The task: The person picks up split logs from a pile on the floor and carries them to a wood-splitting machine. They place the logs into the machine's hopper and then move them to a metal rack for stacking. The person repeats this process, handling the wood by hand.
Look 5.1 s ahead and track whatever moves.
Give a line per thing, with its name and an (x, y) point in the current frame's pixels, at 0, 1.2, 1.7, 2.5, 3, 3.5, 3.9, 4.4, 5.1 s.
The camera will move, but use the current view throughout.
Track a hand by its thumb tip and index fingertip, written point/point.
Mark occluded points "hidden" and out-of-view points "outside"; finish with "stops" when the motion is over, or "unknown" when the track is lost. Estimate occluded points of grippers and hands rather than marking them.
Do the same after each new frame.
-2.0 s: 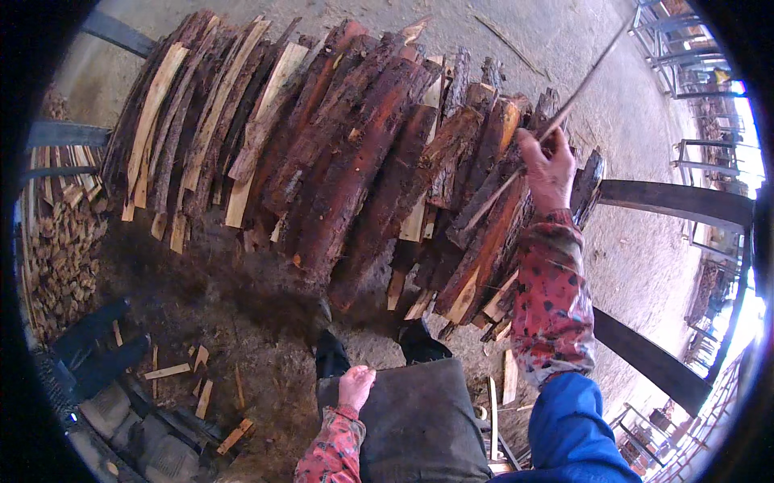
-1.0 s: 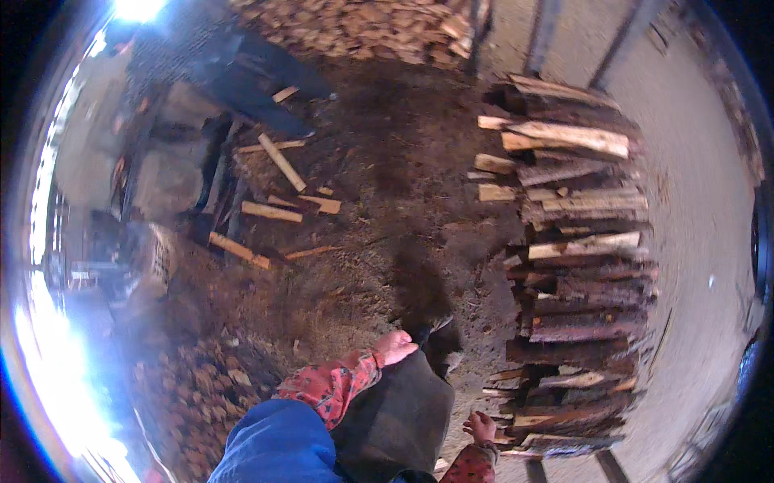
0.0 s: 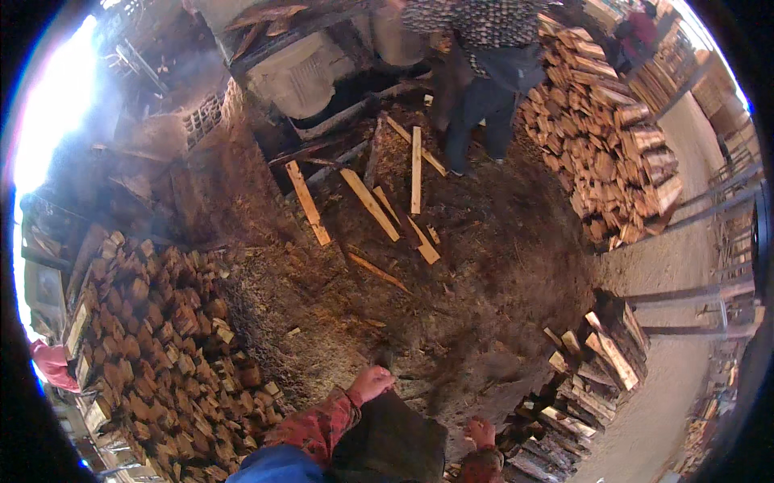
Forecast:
orange plank with dark spots: (307, 203) (307, 203) (307, 203) (307, 195) (319, 198) (361, 203) (361, 204) (359, 211) (355, 226)
narrow pale plank: (416, 170) (416, 170) (416, 170) (416, 170) (416, 170) (439, 171) (421, 180) (376, 216) (358, 225)
dark bark-edged wood strip: hidden (331, 158) (331, 158) (331, 158) (344, 171) (362, 191) (362, 191) hidden hidden
left hand: (393, 377)/(390, 378) (362, 311)/(361, 311) (310, 266)/(312, 267) (320, 219)/(314, 221) (333, 219)/(333, 220) (378, 233)/(377, 233) (373, 230)/(373, 231) (376, 234)/(376, 231) (368, 248)/(368, 247)
right hand: (473, 418)/(470, 420) (440, 293)/(441, 295) (389, 288)/(396, 292) (376, 164)/(383, 160) (384, 195)/(387, 198) (424, 203)/(438, 195) (422, 236)/(432, 225) (406, 250)/(417, 231) (394, 268)/(401, 247)

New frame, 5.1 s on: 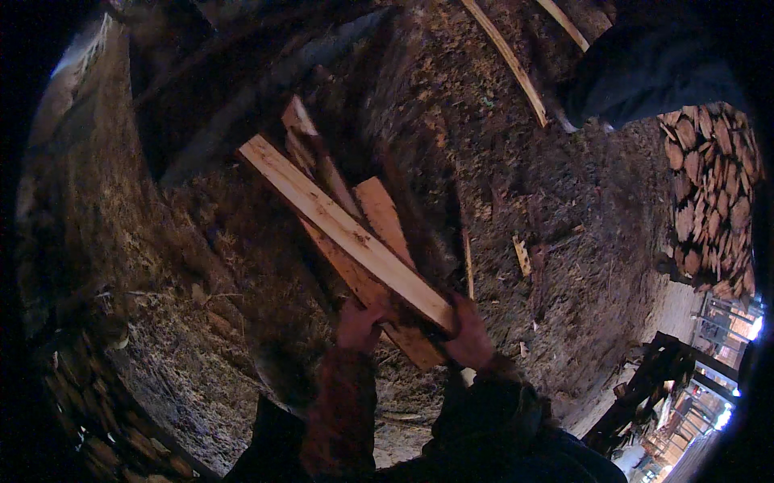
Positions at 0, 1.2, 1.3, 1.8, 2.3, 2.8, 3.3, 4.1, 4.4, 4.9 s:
orange plank with dark spots: (357, 275) (308, 271) (301, 278) (311, 284) (327, 281) (302, 293) (279, 317) outside outside outside
rough bark slab: (387, 78) (419, 56) (400, 60) (338, 195) (349, 219) (353, 235) (335, 216) (438, 419) (426, 427) (521, 437)
left hand: (381, 301)/(377, 288) (341, 323)/(334, 323) (336, 329)/(331, 331) (332, 328)/(325, 327) (345, 317)/(332, 312) (355, 316)/(354, 308) (345, 311)/(344, 307) (375, 456)/(389, 452) (359, 456)/(359, 447) (395, 479)/(386, 464)
right hand: (439, 336)/(455, 291) (391, 120)/(399, 117) (389, 120)/(399, 119) (412, 244)/(431, 204) (393, 298)/(407, 262) (399, 305)/(389, 286) (385, 322)/(382, 289) (421, 481)/(414, 454) (396, 472)/(393, 445) outside/(458, 480)

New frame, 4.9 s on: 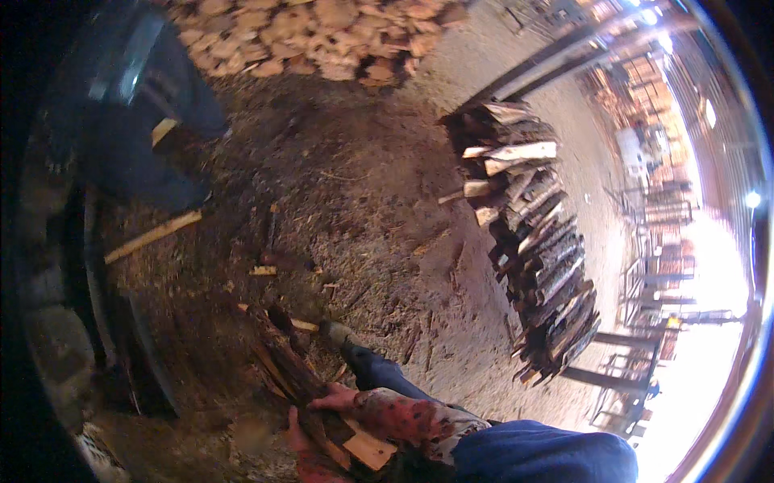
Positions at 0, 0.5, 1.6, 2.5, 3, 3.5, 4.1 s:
orange plank with dark spots: (296, 392) (320, 385) (570, 237) hidden hidden hidden hidden
rough bark slab: (296, 360) (337, 340) (588, 211) hidden hidden hidden hidden
left hand: (290, 410)/(295, 406) (308, 403)/(285, 384) (587, 240)/(584, 203) (377, 430)/(364, 427) (319, 458)/(319, 458) (298, 461)/(305, 457) (242, 472)/(244, 466)
right hand: (311, 405)/(313, 391) (340, 408)/(342, 396) (569, 246)/(559, 240) (497, 298)/(495, 298) (416, 335)/(411, 330) (365, 300)/(372, 307) (262, 291)/(268, 300)

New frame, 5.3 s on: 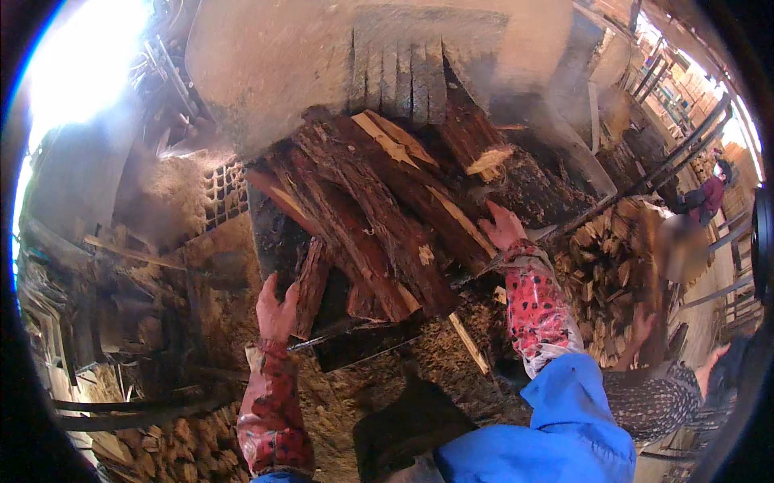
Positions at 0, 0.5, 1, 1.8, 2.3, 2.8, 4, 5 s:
bundle of reddish bark slabs: (369, 215) (376, 213) (371, 223) (326, 296) (334, 298) (338, 306) (330, 308) (337, 335)
long rough bark slab: hidden hidden hidden (389, 201) (389, 201) (389, 201) (416, 217) (383, 314)
left hand: (294, 288)/(278, 277) (339, 271)/(323, 269) (341, 249)/(305, 257) (312, 354)/(297, 347) (297, 345)/(310, 338) (325, 350)/(327, 345) (320, 353)/(330, 350) (317, 382)/(334, 369)
right hand: (487, 218)/(491, 202) (452, 194)/(471, 203) (406, 239)/(419, 225) (386, 341)/(403, 312) (403, 322)/(402, 318) (390, 317)/(403, 302) (421, 236)/(424, 221) (408, 324)/(412, 314)

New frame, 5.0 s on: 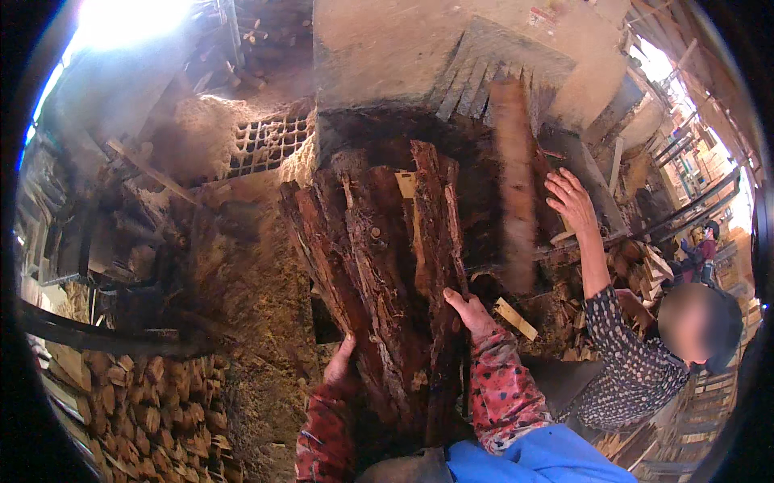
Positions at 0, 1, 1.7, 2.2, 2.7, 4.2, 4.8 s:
bundle of reddish bark slabs: (385, 287) (391, 280) (311, 286) (247, 374) outside outside outside
long rough bark slab: (440, 272) (430, 269) (319, 280) (230, 354) outside outside outside
left hand: (353, 332)/(365, 325) (372, 309)/(366, 298) (333, 384)/(312, 347) (315, 432)/(286, 416) outside outside outside
right hand: (447, 292)/(445, 288) (434, 299)/(442, 283) (397, 330)/(392, 300) (330, 381)/(314, 341) (316, 470)/(284, 438) outside outside

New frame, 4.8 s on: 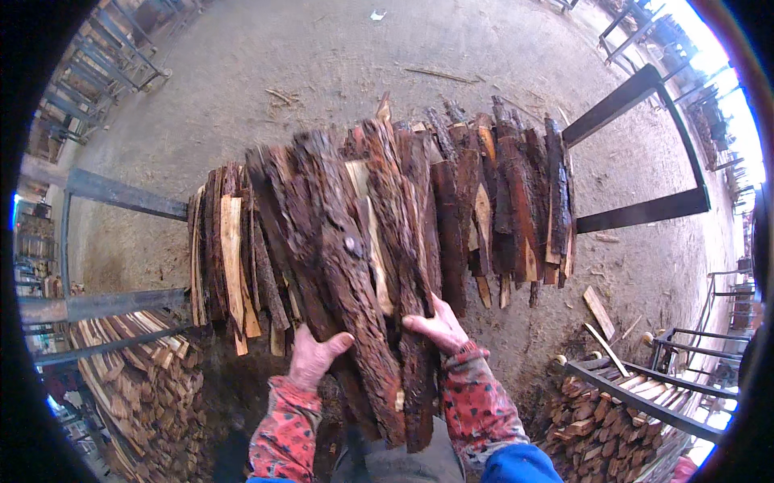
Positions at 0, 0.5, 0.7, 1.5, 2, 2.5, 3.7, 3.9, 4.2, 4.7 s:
bundle of reddish bark slabs: (357, 272) (352, 222) (353, 225) (353, 225) hidden hidden hidden hidden hidden hidden
long rough bark slab: (405, 266) (382, 213) (382, 211) hidden hidden hidden hidden hidden hidden hidden
left hand: (354, 334)/(338, 307) (346, 257)/(307, 245) (344, 258)/(308, 241) (351, 364)/(338, 349) (440, 376)/(434, 372) (473, 429)/(473, 423) outside outside outside outside
right hand: (405, 319)/(410, 287) (395, 275)/(411, 247) (405, 285)/(421, 262) (439, 428)/(443, 423) (377, 476)/(370, 476) (321, 461)/(315, 455) outside outside outside outside

